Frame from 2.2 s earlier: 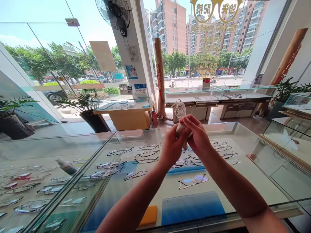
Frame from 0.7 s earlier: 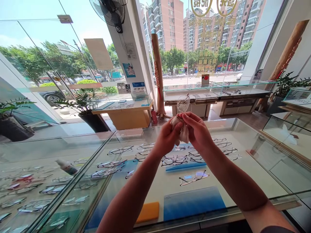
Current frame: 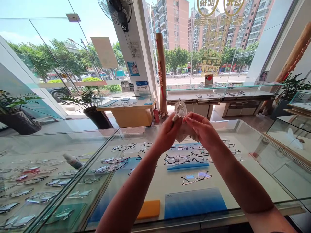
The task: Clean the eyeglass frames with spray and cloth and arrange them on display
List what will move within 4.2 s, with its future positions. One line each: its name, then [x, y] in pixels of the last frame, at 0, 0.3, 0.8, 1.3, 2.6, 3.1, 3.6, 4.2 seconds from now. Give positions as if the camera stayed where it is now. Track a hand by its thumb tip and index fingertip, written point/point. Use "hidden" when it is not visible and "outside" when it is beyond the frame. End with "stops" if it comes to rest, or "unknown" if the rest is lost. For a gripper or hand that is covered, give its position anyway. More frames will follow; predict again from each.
thin gold-rimmed eyeglasses: [181, 115] [184, 113] [182, 114] [180, 115] [178, 128] [183, 111] [187, 112] [195, 109]
beige cleaning cloth: [184, 131] [183, 130] [184, 131] [170, 121] [176, 131] [172, 115] [179, 120] [191, 129]
left hand: [183, 119]/[180, 126] [185, 119]/[183, 124] [186, 121]/[183, 125] [165, 108]/[169, 114] [174, 112]/[174, 123] [161, 105]/[167, 102] [170, 110]/[176, 108] [190, 120]/[193, 128]
right hand: [186, 118]/[187, 121] [187, 116]/[189, 120] [186, 116]/[189, 121] [185, 119]/[186, 123] [177, 127]/[181, 132] [185, 118]/[187, 121] [189, 116]/[189, 121] [193, 114]/[192, 120]

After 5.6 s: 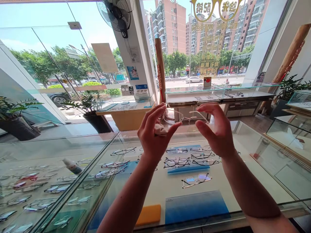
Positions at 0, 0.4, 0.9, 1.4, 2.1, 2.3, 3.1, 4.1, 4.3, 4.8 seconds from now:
thin gold-rimmed eyeglasses: [184, 116] [175, 113] [180, 112] [179, 112] [177, 111] [177, 112] [179, 110] [181, 111] stops
beige cleaning cloth: [160, 129] [150, 128] [157, 125] [157, 124] [155, 133] [156, 134] [155, 128] [159, 125] [158, 123] [157, 130]
left hand: [180, 125]/[165, 109] [168, 117]/[150, 105] [173, 119]/[163, 106] [173, 117]/[163, 109] [172, 119]/[153, 110] [174, 120]/[155, 110] [173, 118]/[157, 108] [175, 118]/[166, 109] [174, 117]/[163, 108] [174, 119]/[157, 109]
right hand: [196, 122]/[197, 115] [191, 124]/[202, 110] [193, 122]/[204, 110] [194, 122]/[203, 109] [191, 119]/[196, 106] [191, 119]/[195, 106] [193, 119]/[202, 106] [194, 122]/[205, 109] [193, 121]/[203, 108] [207, 114]/[205, 110]

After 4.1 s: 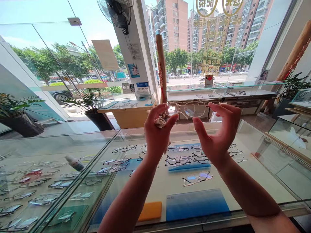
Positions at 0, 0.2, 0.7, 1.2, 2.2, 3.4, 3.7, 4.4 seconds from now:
thin gold-rimmed eyeglasses: [182, 109] [181, 108] [183, 109] [184, 111] [184, 112] [189, 113] [198, 109] [163, 138]
beige cleaning cloth: [160, 122] [159, 121] [158, 128] [159, 128] [159, 129] [173, 154] [176, 158] [165, 200]
left hand: [176, 115]/[167, 106] [175, 115]/[164, 105] [176, 117]/[158, 107] [177, 118]/[159, 107] [179, 118]/[162, 107] [183, 114]/[189, 122] [190, 119]/[193, 125] outside/[182, 220]
right hand: [196, 120]/[207, 107] [195, 119]/[206, 106] [209, 111]/[207, 107] [212, 111]/[209, 108] [211, 109]/[211, 108] [190, 122]/[189, 120] [197, 118]/[197, 118] [169, 145]/[169, 144]

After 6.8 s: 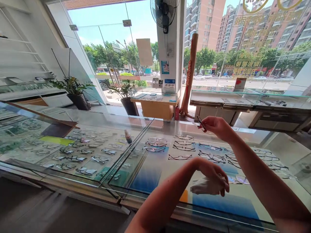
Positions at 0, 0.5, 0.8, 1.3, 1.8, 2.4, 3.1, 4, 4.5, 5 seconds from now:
black-rimmed eyeglasses: [201, 124] [218, 129] [211, 130] [209, 131] [207, 128] [207, 129] [213, 118] [233, 110] [242, 111] [246, 113]
beige cleaning cloth: [207, 187] [211, 182] stops
small white spray bottle: [128, 137] [128, 137] [128, 137] [128, 137] [128, 137] [128, 137] [128, 137] [128, 137] [138, 125] [231, 109]
left hand: [229, 192]/[227, 195] [208, 137]/[208, 140] [204, 130]/[204, 131] [205, 131]/[201, 131] [203, 129]/[200, 129] [188, 123]/[184, 122] [206, 133]/[205, 131] [137, 131]/[122, 127] [144, 124]/[138, 126] [204, 92]/[211, 112]
right hand: [200, 126]/[201, 126] [219, 128]/[212, 128] [214, 134]/[205, 132] [211, 133]/[204, 133] [205, 128]/[205, 128] [210, 128]/[210, 129] [219, 117]/[218, 118] [232, 111]/[231, 113] [240, 111]/[238, 114] [241, 111]/[238, 115]

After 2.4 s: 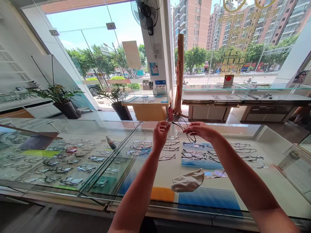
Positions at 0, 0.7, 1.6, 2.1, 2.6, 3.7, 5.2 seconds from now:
black-rimmed eyeglasses: [185, 129] [186, 119] [199, 112] [204, 112] [207, 114] [201, 113] [207, 112]
small white spray bottle: [111, 143] [111, 143] [111, 143] [119, 132] [186, 112] [191, 118] hidden
left hand: [170, 125]/[166, 124] [185, 134]/[185, 132] [121, 137]/[105, 135] [127, 130]/[121, 132] [171, 96]/[182, 114] [196, 116]/[190, 124] [127, 142]/[124, 141]
right hand: [187, 128]/[189, 130] [193, 118]/[193, 119] [202, 111]/[203, 113] [206, 112]/[207, 114] [207, 112]/[207, 115] [202, 110]/[202, 113] [209, 104]/[208, 107]

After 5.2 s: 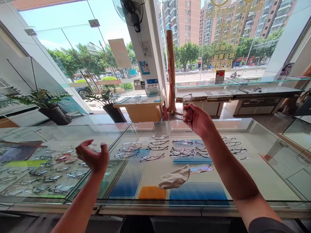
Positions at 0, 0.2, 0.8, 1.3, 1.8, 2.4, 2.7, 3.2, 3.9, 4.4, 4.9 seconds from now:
black-rimmed eyeglasses: [188, 111] [188, 111] [192, 107] [201, 103] [187, 110] [195, 106] [197, 105] [199, 106] [185, 111] [186, 110] [183, 109]
beige cleaning cloth: [175, 178] [175, 178] [171, 144] [180, 120] [174, 123] [183, 121] [180, 120] [175, 112] [175, 118] [179, 125] [181, 127]
left hand: [113, 145]/[110, 145] [162, 174]/[162, 165] [170, 144]/[169, 142] [178, 110]/[180, 119] [169, 108]/[175, 109] [183, 121]/[186, 118] [173, 110]/[183, 115] [169, 112]/[174, 106] [170, 109]/[177, 110] [182, 119]/[183, 112] [184, 122]/[186, 116]
right hand: [188, 103]/[189, 106] [188, 104]/[189, 107] [193, 101]/[193, 105] [202, 98]/[202, 101] [189, 106]/[189, 110] [196, 101]/[195, 105] [199, 101]/[198, 103] [199, 100]/[198, 103] [185, 109]/[186, 113] [183, 109]/[184, 113] [183, 109]/[184, 113]

